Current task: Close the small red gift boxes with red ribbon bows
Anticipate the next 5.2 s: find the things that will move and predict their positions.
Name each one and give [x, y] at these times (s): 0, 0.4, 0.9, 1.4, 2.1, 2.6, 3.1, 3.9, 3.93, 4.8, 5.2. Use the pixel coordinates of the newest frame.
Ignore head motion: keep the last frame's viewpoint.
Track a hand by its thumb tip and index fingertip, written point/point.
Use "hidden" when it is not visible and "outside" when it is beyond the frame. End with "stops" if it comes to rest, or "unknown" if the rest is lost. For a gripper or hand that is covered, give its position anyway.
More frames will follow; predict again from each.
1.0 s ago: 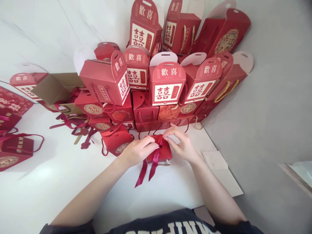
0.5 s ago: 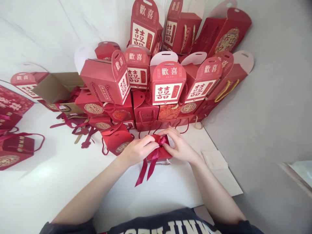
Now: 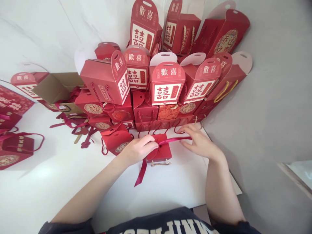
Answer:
small red gift box with gold cord handles: [159, 150] [159, 149] [156, 149] [156, 150] [158, 153] [156, 154] [154, 155] [156, 153] [156, 153] [154, 151] [153, 149]
red satin ribbon: [160, 143] [160, 143] [157, 144] [155, 146] [155, 150] [157, 148] [157, 149] [153, 146] [153, 146] [155, 144] [156, 142]
left hand: [153, 146]/[157, 146] [155, 146]/[159, 144] [151, 143]/[149, 141] [152, 150]/[140, 154] [142, 160]/[140, 163] [152, 151]/[154, 153] [157, 145]/[158, 145] [158, 149]/[159, 147] [158, 147]/[158, 148] [156, 141]/[151, 141] [157, 140]/[152, 139]
right hand: [182, 139]/[178, 133] [168, 135]/[172, 145] [171, 142]/[180, 147] [166, 143]/[170, 150] [168, 144]/[174, 149] [166, 145]/[172, 149] [171, 150]/[169, 152] [158, 144]/[156, 141] [158, 143]/[157, 139] [160, 143]/[157, 144] [161, 143]/[157, 145]

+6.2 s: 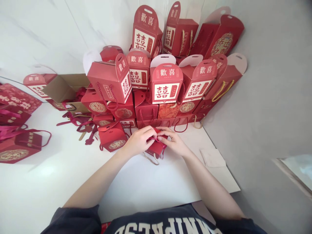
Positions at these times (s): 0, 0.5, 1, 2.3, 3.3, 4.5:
red satin ribbon: [157, 138] [155, 139] [156, 140] [154, 142] stops
left hand: [154, 138]/[155, 140] [151, 138]/[146, 139] [154, 138]/[152, 140] [145, 141]/[149, 140] [150, 142]/[150, 140] [154, 146]/[146, 147]
right hand: [159, 138]/[156, 136] [157, 140]/[159, 140] [158, 141]/[159, 141] [164, 139]/[163, 140] [161, 140]/[161, 146] [161, 138]/[163, 146]

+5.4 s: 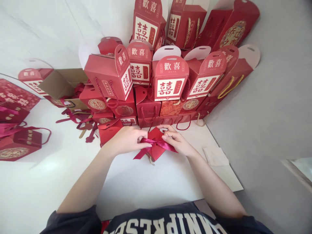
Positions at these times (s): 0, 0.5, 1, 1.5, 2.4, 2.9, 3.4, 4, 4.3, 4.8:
left hand: [151, 144]/[143, 143] [149, 138]/[140, 144] [148, 140]/[139, 145] [144, 144]/[147, 143] [150, 138]/[141, 142] [152, 137]/[141, 144] [152, 135]/[140, 141] [153, 134]/[140, 139] [154, 143]/[144, 143] [155, 147]/[146, 144]
right hand: [164, 137]/[168, 144] [164, 139]/[166, 146] [164, 140]/[168, 146] [165, 139]/[169, 145] [165, 137]/[167, 143] [169, 134]/[171, 138] [169, 145]/[175, 152] [172, 147]/[178, 155] [179, 145]/[178, 145] [168, 137]/[164, 136]

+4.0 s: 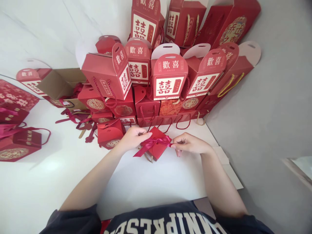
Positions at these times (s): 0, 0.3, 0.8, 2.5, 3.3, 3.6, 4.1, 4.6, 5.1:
red satin ribbon: [155, 141] [156, 141] [156, 141] hidden [156, 138] [155, 139] [155, 142] [155, 142] [146, 142]
left hand: [152, 134]/[139, 139] [154, 142]/[143, 142] [154, 147]/[145, 143] unknown
right hand: [171, 147]/[177, 155] [179, 144]/[177, 144] [167, 137]/[164, 135] [164, 137]/[164, 144] [163, 135]/[165, 141] [161, 134]/[167, 139] [163, 131]/[162, 137] [161, 133]/[162, 137] [146, 152]/[144, 149]

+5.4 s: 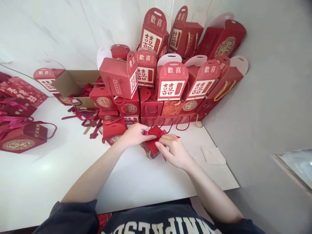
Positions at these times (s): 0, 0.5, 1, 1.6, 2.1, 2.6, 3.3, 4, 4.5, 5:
small red gift box with gold cord handles: [154, 142] [156, 139] [158, 140] [156, 138] [156, 138] [156, 139] [158, 138] [158, 138] [155, 141] [152, 143]
red satin ribbon: [158, 136] [158, 137] [156, 136] [155, 135] [155, 134] [155, 135] [157, 133] [156, 133] [157, 137] [153, 141]
left hand: [157, 136]/[143, 137] [158, 137]/[144, 138] [156, 145]/[146, 141] [154, 145]/[142, 142] [153, 144]/[141, 141] [153, 143]/[142, 140] [151, 131]/[141, 138] [153, 132]/[143, 137] [147, 129]/[143, 129] [139, 150]/[133, 154]
right hand: [157, 144]/[161, 151] [146, 159]/[141, 161] [163, 131]/[158, 128] [162, 132]/[165, 137] [162, 132]/[167, 138] [163, 130]/[166, 136] [174, 130]/[176, 128] [178, 134]/[177, 134] [172, 135]/[172, 143] [165, 141]/[165, 143]

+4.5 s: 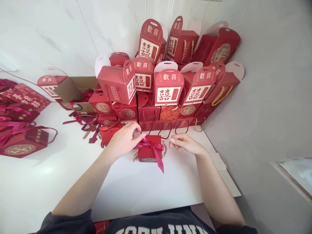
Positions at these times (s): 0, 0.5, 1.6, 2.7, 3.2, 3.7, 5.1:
small red gift box with gold cord handles: [150, 149] [147, 151] [125, 177] [15, 148] [18, 143] [21, 137] [21, 137]
red satin ribbon: [152, 145] [148, 149] [114, 186] [2, 142] [2, 138] [2, 134] [2, 134]
small red gift box with red cord handles: [110, 135] [110, 135] [110, 135] [110, 135] [110, 135] [110, 135] [145, 146]
left hand: [145, 134]/[141, 134] [136, 156]/[130, 160] [125, 189]/[142, 153] [49, 139]/outside unknown
right hand: [170, 141]/[170, 149] [162, 147]/[163, 149] [165, 184]/[158, 181] [158, 178]/[154, 173] [157, 176]/[153, 172] [156, 174]/[152, 170] [148, 152]/[147, 145]

